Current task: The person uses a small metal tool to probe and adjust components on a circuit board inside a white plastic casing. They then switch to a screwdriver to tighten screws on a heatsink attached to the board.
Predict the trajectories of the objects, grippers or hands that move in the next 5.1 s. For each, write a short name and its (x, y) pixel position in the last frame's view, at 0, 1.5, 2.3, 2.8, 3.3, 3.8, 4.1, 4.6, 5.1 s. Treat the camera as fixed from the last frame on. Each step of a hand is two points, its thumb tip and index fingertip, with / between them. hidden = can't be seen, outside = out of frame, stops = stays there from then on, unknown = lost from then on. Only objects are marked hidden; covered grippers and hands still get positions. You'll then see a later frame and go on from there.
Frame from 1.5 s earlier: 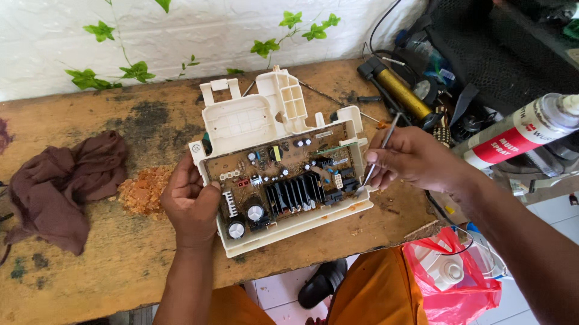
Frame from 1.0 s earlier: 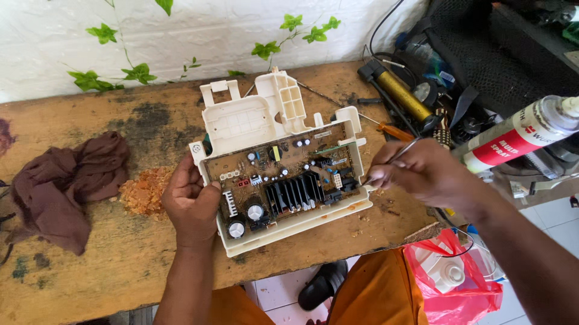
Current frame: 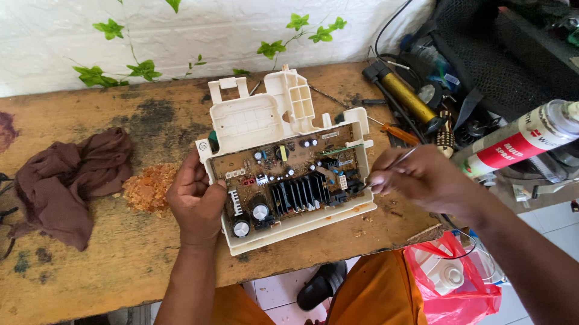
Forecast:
thin metal tool: (391, 166) (386, 151) (387, 166) (381, 167) (384, 180) (414, 185) (396, 209) (395, 199) (384, 222)
right hand: (373, 182)/(372, 191) (368, 159)/(374, 182) (374, 173)/(370, 179) (372, 167)/(367, 177) (368, 187)/(366, 198) (405, 194)/(395, 194) (375, 217)/(370, 209) (391, 198)/(382, 201) (382, 231)/(364, 223)

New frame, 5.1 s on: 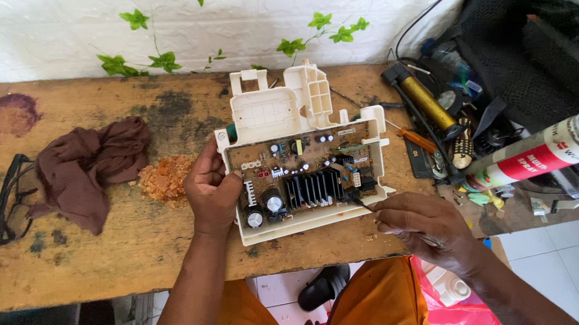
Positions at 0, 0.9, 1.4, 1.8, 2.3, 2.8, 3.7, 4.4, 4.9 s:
thin metal tool: (400, 226) (393, 207) (398, 184) (403, 186) (412, 176) (444, 203) (410, 189) (430, 187) (413, 174)
right hand: (397, 234)/(378, 225) (378, 206)/(365, 210) (383, 189)/(377, 198) (386, 190)/(380, 196) (396, 179)/(389, 188) (429, 210)/(413, 203) (393, 191)/(387, 197) (410, 196)/(400, 196) (397, 173)/(393, 182)

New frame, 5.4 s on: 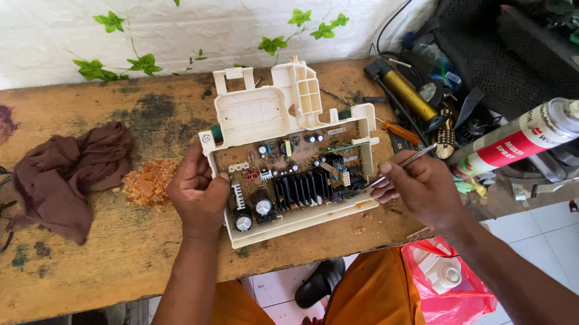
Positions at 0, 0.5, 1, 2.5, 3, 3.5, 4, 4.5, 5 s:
thin metal tool: (398, 168) (427, 182) (402, 169) (398, 187) (390, 198) (405, 191) (410, 198) (407, 174) (394, 153)
right hand: (383, 163)/(379, 176) (415, 183)/(399, 193) (389, 166)/(383, 181) (378, 178)/(382, 192) (375, 187)/(378, 195) (395, 176)/(392, 186) (393, 189)/(387, 195) (384, 181)/(381, 190) (377, 162)/(379, 183)

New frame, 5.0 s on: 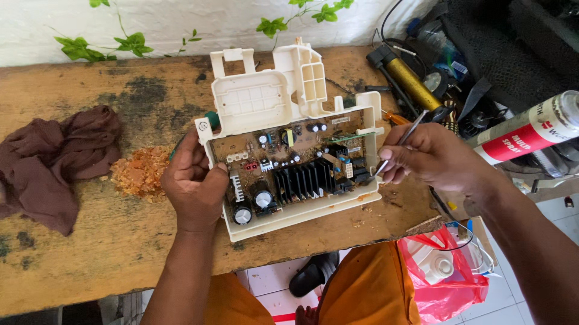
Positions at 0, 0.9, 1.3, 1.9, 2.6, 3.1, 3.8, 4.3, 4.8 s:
thin metal tool: (399, 144) (415, 143) (410, 155) (401, 182) (400, 142) (416, 154) (422, 179) (371, 211) (361, 194)
right hand: (381, 154)/(382, 175) (398, 163)/(394, 181) (394, 168)/(388, 172) (379, 187)/(377, 183) (381, 154)/(379, 169) (400, 166)/(392, 175) (397, 191)/(390, 190) (349, 211)/(344, 210) (346, 196)/(344, 201)

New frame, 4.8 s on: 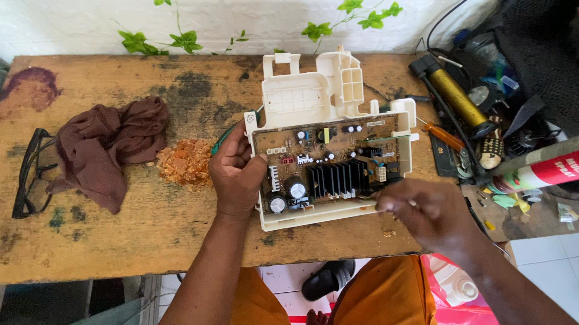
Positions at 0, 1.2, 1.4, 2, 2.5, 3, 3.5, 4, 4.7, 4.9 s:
thin metal tool: (400, 202) (409, 172) (437, 183) (403, 194) (419, 176) (398, 198) (412, 203) (407, 191) (391, 198) (411, 183)
right hand: (384, 203)/(381, 207) (390, 179)/(383, 190) (421, 190)/(408, 202) (383, 201)/(379, 199) (407, 176)/(393, 188) (386, 194)/(381, 197) (390, 202)/(381, 207) (385, 197)/(380, 202) (373, 199)/(365, 203) (392, 189)/(383, 198)

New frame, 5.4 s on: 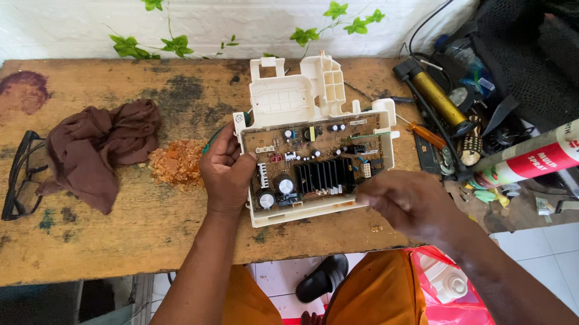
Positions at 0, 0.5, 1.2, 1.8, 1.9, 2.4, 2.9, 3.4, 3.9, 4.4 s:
thin metal tool: (373, 196) (373, 195) (382, 177) (381, 193) (377, 188) (394, 193) (399, 197) (394, 188) (385, 202) (395, 181)
right hand: (365, 194)/(357, 201) (367, 197)/(360, 205) (363, 175)/(362, 190) (354, 186)/(363, 190) (360, 188)/(363, 175) (374, 182)/(368, 178) (386, 185)/(380, 180) (375, 181)/(370, 174) (364, 190)/(362, 180) (373, 175)/(368, 169)

